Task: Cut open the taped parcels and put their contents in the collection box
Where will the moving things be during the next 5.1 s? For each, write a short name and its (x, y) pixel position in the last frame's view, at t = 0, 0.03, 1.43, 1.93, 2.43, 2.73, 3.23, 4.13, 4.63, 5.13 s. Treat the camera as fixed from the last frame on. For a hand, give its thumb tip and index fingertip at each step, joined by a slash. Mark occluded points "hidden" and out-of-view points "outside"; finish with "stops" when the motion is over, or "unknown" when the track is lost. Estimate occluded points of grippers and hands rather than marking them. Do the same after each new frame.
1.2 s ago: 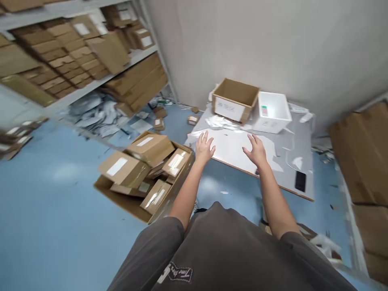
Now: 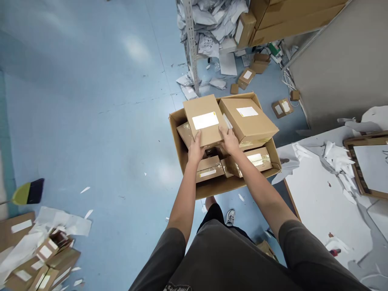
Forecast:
taped cardboard parcel with white labels: (205, 121) (205, 121) outside (354, 210) (346, 208) (358, 210) (351, 212) (370, 230) (382, 221) outside
left hand: (206, 147)/(198, 130) (206, 147)/(198, 130) (372, 232)/outside (317, 205)/(333, 202) unknown
right hand: (219, 142)/(220, 127) (219, 142)/(220, 127) (387, 248)/outside (325, 223)/(340, 222) (319, 217)/(335, 220) (343, 229)/(341, 225) (341, 229)/(337, 223) (379, 244)/(377, 237) outside (373, 234)/(385, 230)

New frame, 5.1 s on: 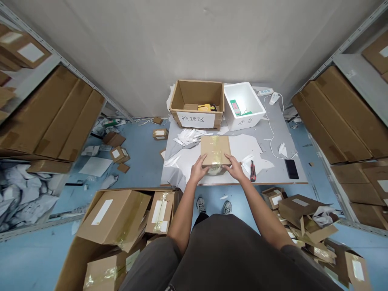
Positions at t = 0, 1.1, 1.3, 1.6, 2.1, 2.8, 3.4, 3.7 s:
taped cardboard parcel with white labels: (215, 153) (212, 158) (212, 155) (213, 159) (209, 150) (211, 163) stops
left hand: (209, 166)/(206, 154) (207, 179)/(205, 166) (207, 171)/(204, 159) (204, 150)/(198, 142) (204, 165)/(200, 152) (205, 158)/(201, 149) (208, 184)/(204, 171) (209, 183)/(203, 168)
right hand: (223, 165)/(224, 154) (219, 178)/(220, 165) (219, 170)/(220, 159) (218, 148)/(221, 141) (217, 162)/(218, 151) (218, 155)/(217, 148) (216, 184)/(219, 170) (219, 182)/(218, 169)

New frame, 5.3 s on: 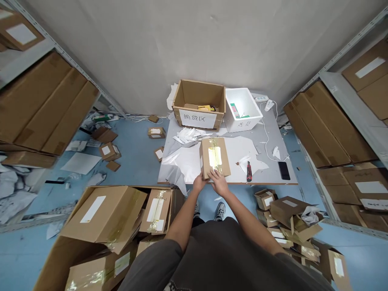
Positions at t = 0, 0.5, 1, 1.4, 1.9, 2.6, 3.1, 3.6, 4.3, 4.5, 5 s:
taped cardboard parcel with white labels: (215, 158) (214, 158) (215, 158) (215, 159) (211, 157) (204, 159) (202, 159) (204, 157) (204, 160) (206, 159) (202, 162)
red and black utility knife: (249, 171) (249, 171) (249, 171) (249, 171) (249, 171) (249, 171) (249, 171) (249, 171) (236, 155) (232, 152) (197, 150)
left hand: (209, 179)/(205, 171) (211, 179)/(209, 165) (207, 180)/(205, 173) (209, 180)/(203, 164) (209, 178)/(203, 163) (202, 181)/(193, 164) (203, 179)/(195, 166) (212, 176)/(200, 167) (200, 163)/(188, 153) (198, 161)/(187, 148) (199, 162)/(189, 150)
right hand: (213, 182)/(207, 173) (222, 177)/(222, 166) (209, 182)/(203, 173) (224, 178)/(225, 165) (220, 176)/(220, 163) (213, 179)/(212, 164) (211, 179)/(211, 166) (237, 173)/(238, 163) unknown

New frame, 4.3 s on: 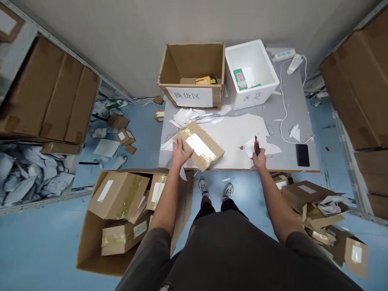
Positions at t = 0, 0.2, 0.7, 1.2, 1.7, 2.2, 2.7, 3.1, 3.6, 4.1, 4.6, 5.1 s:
red and black utility knife: (235, 141) (231, 136) (190, 136) (209, 154) (215, 165) (226, 168) (232, 159) (231, 154) (228, 153) (236, 162) (232, 153) (229, 149)
left hand: (193, 150)/(180, 139) (191, 148)/(179, 134) (192, 150)/(182, 136) (191, 149)/(181, 136) (191, 148)/(180, 135) (193, 150)/(188, 138) (202, 164)/(212, 151) (210, 165)/(213, 148) (211, 165)/(212, 147) (211, 149)/(212, 139) (212, 147)/(215, 135) (212, 149)/(214, 141)

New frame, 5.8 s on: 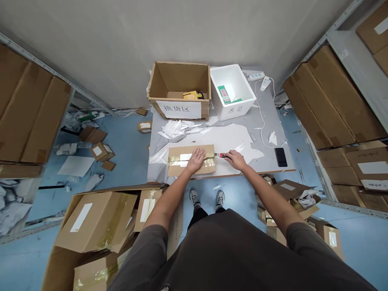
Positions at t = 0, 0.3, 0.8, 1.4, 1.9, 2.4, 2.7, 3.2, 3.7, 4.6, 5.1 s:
taped cardboard parcel with white labels: (192, 160) (191, 159) (192, 160) (199, 160) (193, 154) (190, 157) (189, 157) (189, 157) (189, 157) (190, 157) (190, 161)
red and black utility knife: (223, 155) (227, 154) (217, 164) (219, 150) (210, 152) (215, 140) (220, 160) (219, 171) (223, 167) (223, 162) (220, 161)
left hand: (205, 157)/(206, 152) (206, 158)/(206, 151) (190, 156)/(188, 146) (191, 168)/(192, 157) (191, 172)/(197, 163) (203, 177)/(202, 158) (204, 176)/(204, 158) (205, 175)/(205, 156) (200, 161)/(207, 149) (203, 155)/(207, 149) (204, 159)/(206, 153)
right hand: (223, 157)/(221, 155) (228, 157)/(227, 154) (209, 166)/(216, 164) (212, 153)/(219, 153) (205, 157)/(211, 154) (212, 143)/(215, 142) (218, 160)/(221, 162) (213, 169)/(219, 171) (219, 165)/(222, 168) (222, 164)/(221, 161) (222, 163)/(220, 160)

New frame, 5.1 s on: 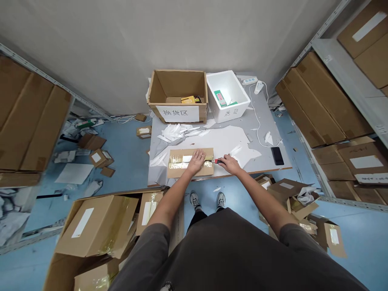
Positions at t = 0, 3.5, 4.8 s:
red and black utility knife: (219, 162) (203, 170) (189, 149)
right hand: (221, 164)/(219, 161) (196, 167)/(200, 168) (184, 153)/(185, 147)

